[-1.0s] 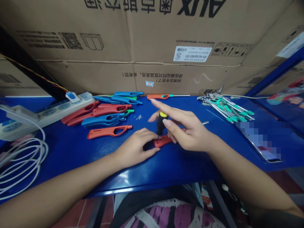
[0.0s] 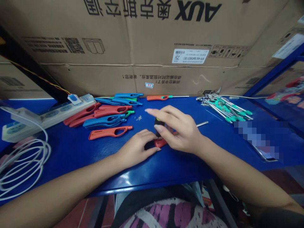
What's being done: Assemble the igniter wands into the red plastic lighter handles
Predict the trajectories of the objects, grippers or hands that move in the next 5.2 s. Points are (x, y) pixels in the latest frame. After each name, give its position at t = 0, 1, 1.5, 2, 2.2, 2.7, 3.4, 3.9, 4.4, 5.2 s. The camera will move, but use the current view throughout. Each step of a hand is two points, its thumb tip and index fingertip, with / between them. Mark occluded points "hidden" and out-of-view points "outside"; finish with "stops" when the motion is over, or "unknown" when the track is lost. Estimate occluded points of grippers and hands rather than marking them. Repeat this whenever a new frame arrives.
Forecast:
black and yellow screwdriver: (158, 127) (159, 130) (181, 113) (173, 126) (172, 115) (168, 117) (169, 113) (183, 104) (216, 91) (210, 101)
assembled red lighter with metal wand: (164, 141) (165, 141) (171, 136) (163, 126) (164, 114) (162, 106) (162, 102) stops
red plastic handle half: (110, 131) (110, 131) (110, 131) (110, 131) (110, 131) (122, 129) (121, 129) (134, 131) (140, 134) (164, 134)
red plastic handle half: (110, 134) (110, 134) (110, 134) (110, 134) (110, 134) (122, 131) (120, 132) (134, 134) (140, 137) (164, 136)
left hand: (161, 149)/(162, 142) (161, 148)/(162, 142) (155, 146)/(161, 139) (147, 136)/(153, 127) (141, 131)/(146, 122) (124, 133)/(127, 123) (118, 133)/(124, 129) (137, 137)/(141, 130) (125, 145)/(137, 133) (148, 141)/(155, 126)
right hand: (158, 128)/(148, 114) (162, 134)/(147, 124) (167, 115)/(169, 117) (171, 128)/(171, 127) (168, 117)/(171, 115) (163, 115)/(161, 108) (164, 113)/(161, 106) (183, 109)/(181, 105) (207, 91)/(212, 89) (191, 107)/(190, 106)

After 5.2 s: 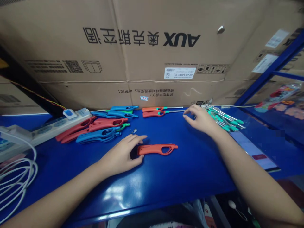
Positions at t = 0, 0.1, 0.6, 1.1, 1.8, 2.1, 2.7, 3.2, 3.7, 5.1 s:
black and yellow screwdriver: (201, 113) (200, 114) (198, 119) stops
red plastic handle half: (157, 148) (157, 148) (156, 136) (157, 142) (157, 142) (157, 140) (157, 139) (148, 138) stops
red plastic handle half: (157, 151) (157, 150) (154, 144) (160, 155) (160, 153) stops
left hand: (142, 155)/(149, 139) (142, 153)/(149, 139) (145, 150)/(147, 137) (144, 150)/(148, 140) (145, 150)/(149, 150) (148, 156)/(153, 148) (148, 160)/(155, 149) (149, 160)/(153, 150) (147, 159)/(153, 151) (146, 158)/(149, 151)
right hand: (185, 119)/(184, 118) (175, 131)/(176, 130) (167, 137)/(167, 140) (168, 150)/(170, 144) (169, 147)/(168, 147) (169, 146)/(168, 146) (168, 145)/(168, 145) (208, 118)/(209, 117) (205, 111)/(206, 112) (211, 120)/(207, 115)

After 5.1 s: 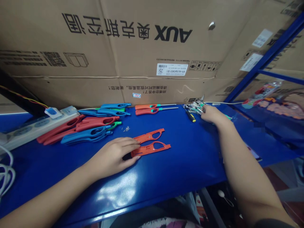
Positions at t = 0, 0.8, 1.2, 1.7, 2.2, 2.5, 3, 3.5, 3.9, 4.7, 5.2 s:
red plastic handle half: (151, 149) (151, 149) (139, 149) (131, 150) hidden hidden hidden (139, 148) stops
metal igniter wand with wires and green tip: (201, 109) (197, 99) (168, 114) (152, 145) (150, 150) (149, 153) (151, 156) (164, 134) (163, 135) (162, 136) (162, 139)
left hand: (139, 157)/(142, 150) (137, 156)/(140, 150) (134, 149)/(136, 137) (143, 154)/(144, 142) (140, 155)/(145, 151) (141, 157)/(145, 155) (142, 161)/(146, 158) (142, 158)/(143, 138) (137, 155)/(143, 141) stops
right hand: (203, 117)/(199, 112) (196, 102)/(193, 99) (171, 119)/(166, 111) (150, 149)/(149, 146) (148, 155)/(146, 153) (148, 156)/(148, 154) (147, 163)/(154, 162) (160, 136)/(170, 139) (159, 137)/(169, 140) (157, 138)/(167, 140) (158, 141)/(167, 142)

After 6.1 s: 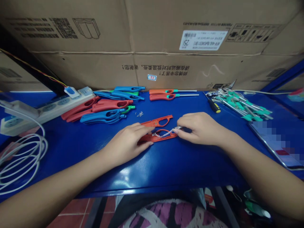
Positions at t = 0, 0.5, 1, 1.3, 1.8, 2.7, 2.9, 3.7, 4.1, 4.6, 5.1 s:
metal igniter wand with wires and green tip: (179, 128) (179, 131) (179, 132) (179, 131) (179, 130) (177, 131) (177, 133) stops
left hand: (151, 142)/(157, 129) (152, 142)/(158, 134) (152, 142)/(157, 138) (152, 142)/(157, 138) (153, 142)/(158, 137) (151, 142)/(157, 134) (150, 141)/(157, 135) (150, 141)/(157, 135) (150, 141)/(157, 135) (151, 142)/(157, 137) (152, 143)/(163, 136)
right hand: (174, 130)/(184, 133) (175, 134)/(187, 137) (176, 135)/(187, 138) (175, 135)/(186, 137) (175, 133)/(184, 135) (176, 131)/(183, 134) (179, 134)/(183, 135) (177, 138)/(182, 139) (177, 139)/(182, 139) (177, 137)/(181, 135) (176, 134)/(174, 134)

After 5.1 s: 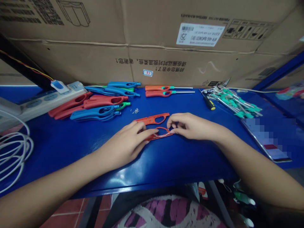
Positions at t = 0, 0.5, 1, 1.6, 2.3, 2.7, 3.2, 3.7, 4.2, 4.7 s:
left hand: (148, 140)/(159, 133) (149, 141)/(159, 137) (149, 141)/(159, 137) (149, 141)/(159, 135) (148, 142)/(156, 135) (148, 142)/(155, 133) (148, 140)/(154, 131) (149, 141)/(157, 134) (149, 141)/(156, 136) (149, 141)/(154, 136)
right hand: (172, 130)/(170, 131) (170, 136)/(167, 136) (169, 136)/(167, 135) (167, 132)/(167, 133) (165, 136)/(166, 136) (166, 135)/(165, 136) (166, 134)/(166, 134) (165, 134)/(166, 134) (163, 135)/(165, 134) (162, 132)/(165, 133)

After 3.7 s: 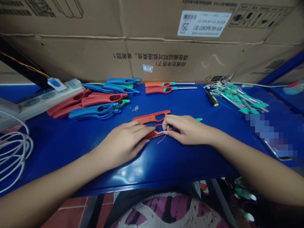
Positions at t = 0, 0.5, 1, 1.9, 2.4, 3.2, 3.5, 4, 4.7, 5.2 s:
right hand: (165, 133)/(166, 132) (163, 133)/(166, 132) (162, 130)/(166, 131) (161, 134)/(160, 133) (163, 133)/(159, 135) (164, 134)/(160, 133) (162, 137)/(162, 136) (162, 134)/(161, 135) (161, 139)/(160, 141) (157, 138)/(160, 134)

